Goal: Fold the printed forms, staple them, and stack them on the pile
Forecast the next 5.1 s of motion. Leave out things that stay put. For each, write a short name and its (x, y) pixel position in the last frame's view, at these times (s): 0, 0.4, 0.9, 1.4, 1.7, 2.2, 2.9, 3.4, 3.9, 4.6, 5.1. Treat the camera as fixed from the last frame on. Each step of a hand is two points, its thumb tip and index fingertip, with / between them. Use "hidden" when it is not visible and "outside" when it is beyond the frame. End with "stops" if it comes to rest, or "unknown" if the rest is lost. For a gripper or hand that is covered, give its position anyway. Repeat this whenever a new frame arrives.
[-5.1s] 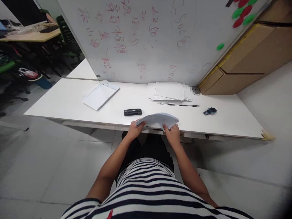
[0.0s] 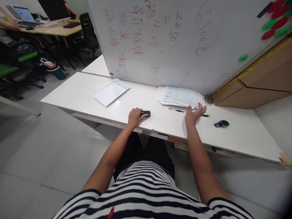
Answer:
pale blue and white forms: hidden (110, 92) (112, 90) (102, 86) (113, 91) (113, 91) (112, 89) (112, 89) (112, 91) (146, 111) (170, 132)
left hand: (147, 115)/(142, 112) (129, 101)/(126, 98) (112, 99)/(110, 98) (104, 98)/(106, 99) (112, 100)/(107, 98) (113, 100)/(108, 98) (112, 99)/(105, 96) (112, 102)/(106, 99) (110, 103)/(106, 99) (141, 126)/(142, 125) (150, 138)/(154, 136)
right hand: (191, 106)/(199, 103) (173, 123)/(175, 119) (173, 123)/(175, 120) unknown

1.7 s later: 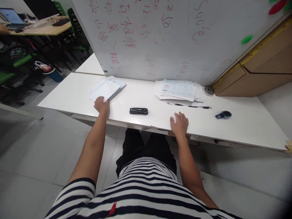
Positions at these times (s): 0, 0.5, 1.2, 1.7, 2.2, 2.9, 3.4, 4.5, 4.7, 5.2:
pale blue and white forms: (107, 90) (108, 90) (107, 88) (107, 88) (107, 90) (141, 109) (167, 128) (174, 122) (173, 124) (174, 120)
left hand: (107, 99)/(103, 97) (110, 99)/(104, 97) (108, 98)/(101, 95) (108, 101)/(102, 98) (106, 102)/(103, 99) (138, 124)/(139, 122) (149, 135)/(152, 133) (167, 132)/(168, 129) (164, 130)/(167, 125) (165, 125)/(162, 128)
right hand: (172, 118)/(174, 114) (172, 117)/(174, 114) (172, 118)/(174, 114) (172, 117)/(174, 114) (172, 117)/(174, 114) (163, 127)/(161, 120) (178, 135)/(176, 135) (172, 137)/(168, 141) (170, 137)/(167, 141) (177, 139)/(174, 142)

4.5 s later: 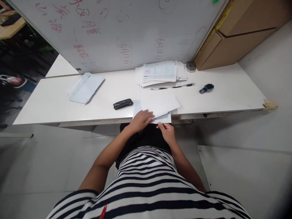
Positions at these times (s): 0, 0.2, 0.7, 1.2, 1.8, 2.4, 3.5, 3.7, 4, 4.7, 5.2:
pale blue and white forms: (156, 108) (156, 109) (155, 105) (138, 94) (73, 151) (74, 126) (154, 123) (151, 125) (155, 121) (142, 114) (146, 105)
pale blue printed forms: (163, 119) (163, 116) (165, 116) (184, 109) (85, 85) (75, 90) stops
left hand: (153, 119)/(155, 116) (151, 118)/(153, 112) (151, 113)/(148, 116) (130, 109)/(126, 117) (73, 161)/(77, 166) (95, 141)/(93, 148) (131, 124)/(123, 117) (137, 126)/(136, 122) (131, 123)/(136, 124) (132, 119)/(135, 118) (135, 110)/(136, 107)
right hand: (159, 123)/(157, 127) (158, 123)/(156, 127) (165, 123)/(164, 126) (198, 119)/(197, 119) (103, 82)/(103, 79) (120, 104)/(118, 101) (167, 124)/(167, 121) (165, 124)/(164, 122) (178, 120)/(178, 120) (141, 126)/(139, 118) (157, 107)/(156, 106)

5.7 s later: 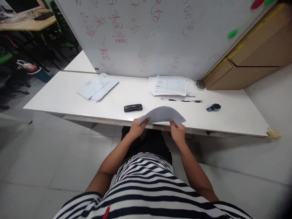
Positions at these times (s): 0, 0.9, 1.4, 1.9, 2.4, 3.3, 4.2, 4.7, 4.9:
black stapler: (133, 108) (136, 112) (137, 113) (135, 112) (136, 114) (136, 110) stops
pale blue and white forms: (162, 115) (159, 122) (155, 121) (155, 122) (155, 123) (165, 116) (171, 85) stops
left hand: (148, 120)/(147, 121) (138, 114)/(136, 110) (138, 105)/(139, 105) (149, 107)/(149, 101) (137, 110)/(136, 107) (137, 112)/(135, 108) (136, 112)/(135, 108) (104, 93)/(94, 87) (101, 93)/(86, 89)
right hand: (169, 121)/(167, 124) (168, 128)/(167, 128) (163, 127)/(163, 128) (164, 129)/(163, 129) (166, 129)/(165, 129) (177, 123)/(176, 121) (174, 105)/(181, 99) (173, 110)/(177, 105) (173, 110)/(177, 106)

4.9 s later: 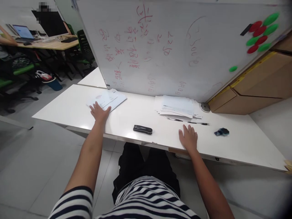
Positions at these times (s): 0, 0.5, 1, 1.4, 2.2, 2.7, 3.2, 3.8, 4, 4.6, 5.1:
pale blue printed forms: (102, 100) (105, 100) (99, 99) (143, 120) (177, 143) (168, 132) (182, 148) (163, 146) stops
left hand: (110, 108)/(96, 103) (106, 106)/(101, 108) (94, 108)/(97, 111) (131, 126)/(130, 131) (160, 137)/(151, 121) (159, 135)/(158, 137) (151, 133)/(147, 124) (148, 133)/(145, 128) (149, 133)/(146, 130) (157, 123)/(151, 118) (152, 115)/(150, 111)
right hand: (181, 131)/(184, 126) (181, 131)/(184, 126) (181, 131)/(184, 127) (181, 137)/(177, 129) (192, 150)/(187, 144) (177, 140)/(174, 138) (185, 158)/(185, 156) (171, 152)/(170, 153) stops

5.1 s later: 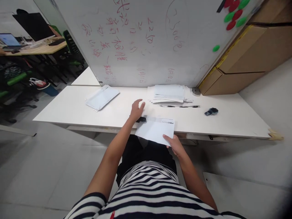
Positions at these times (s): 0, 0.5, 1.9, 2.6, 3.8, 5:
pale blue printed forms: (155, 130) (160, 127) (167, 107) (168, 92) stops
pale blue printed forms: (103, 97) (103, 97) (103, 97) (103, 97) (99, 95) (100, 92)
left hand: (143, 103)/(141, 100) (134, 110)/(136, 112) (132, 109)/(134, 112) (131, 109)/(134, 112) (103, 102)/(103, 102) (98, 102)/(97, 105)
right hand: (162, 135)/(162, 135) (171, 131)/(171, 129) (177, 111)/(177, 110) (174, 112)/(178, 106) unknown

